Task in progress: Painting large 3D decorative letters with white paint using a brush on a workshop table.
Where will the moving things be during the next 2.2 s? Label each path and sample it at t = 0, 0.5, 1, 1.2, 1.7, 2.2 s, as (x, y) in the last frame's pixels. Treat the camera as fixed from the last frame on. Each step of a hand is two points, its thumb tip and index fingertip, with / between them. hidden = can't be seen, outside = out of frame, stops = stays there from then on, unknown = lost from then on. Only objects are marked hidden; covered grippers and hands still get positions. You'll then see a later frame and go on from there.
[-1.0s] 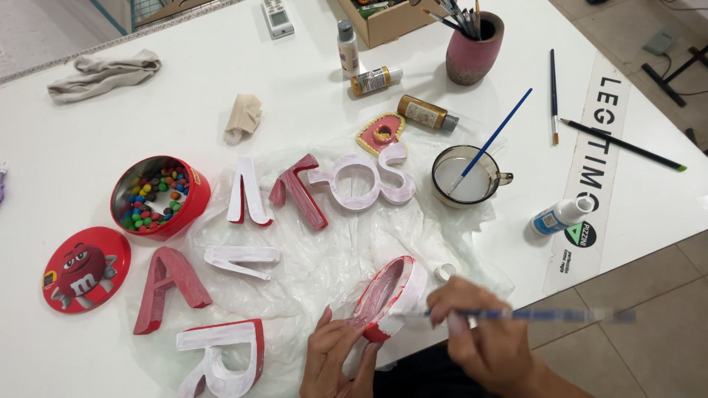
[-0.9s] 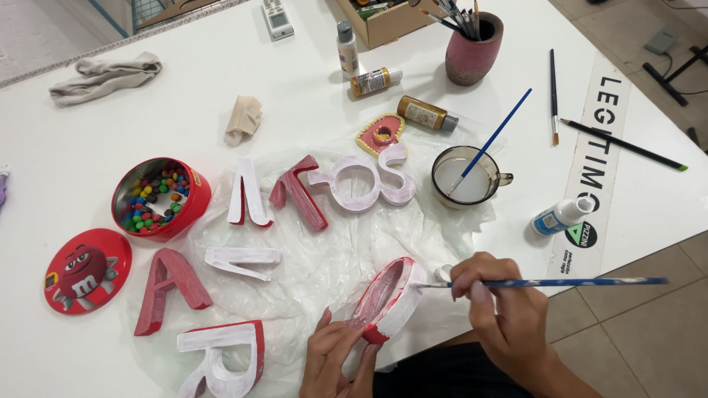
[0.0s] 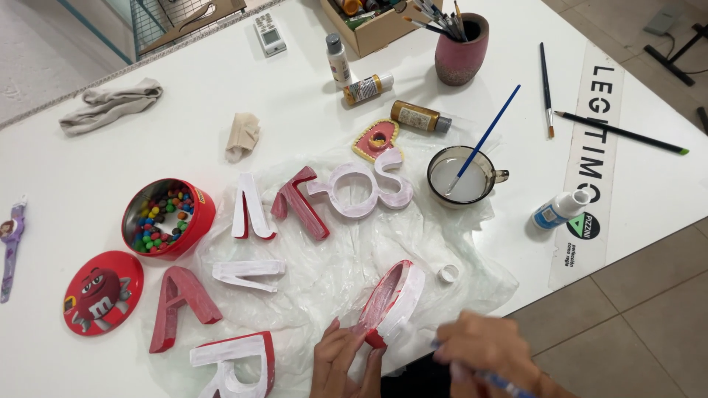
red and white letter O: (392, 303) (383, 306) (386, 307) (385, 308) (373, 314) (365, 316)
paint-stained blue paintbrush: (487, 378) (521, 276) (488, 284) (493, 274) (477, 214) (452, 223)
left hand: (377, 342)/(363, 329) (368, 348)/(353, 333) (368, 347)/(353, 333) (368, 346)/(353, 333) (359, 354)/(344, 334) (356, 351)/(339, 334)
right hand: (444, 360)/(434, 358) (467, 292)/(452, 295) (455, 288)/(440, 295) (447, 286)/(432, 294) (452, 231)/(435, 243) (438, 233)/(423, 245)

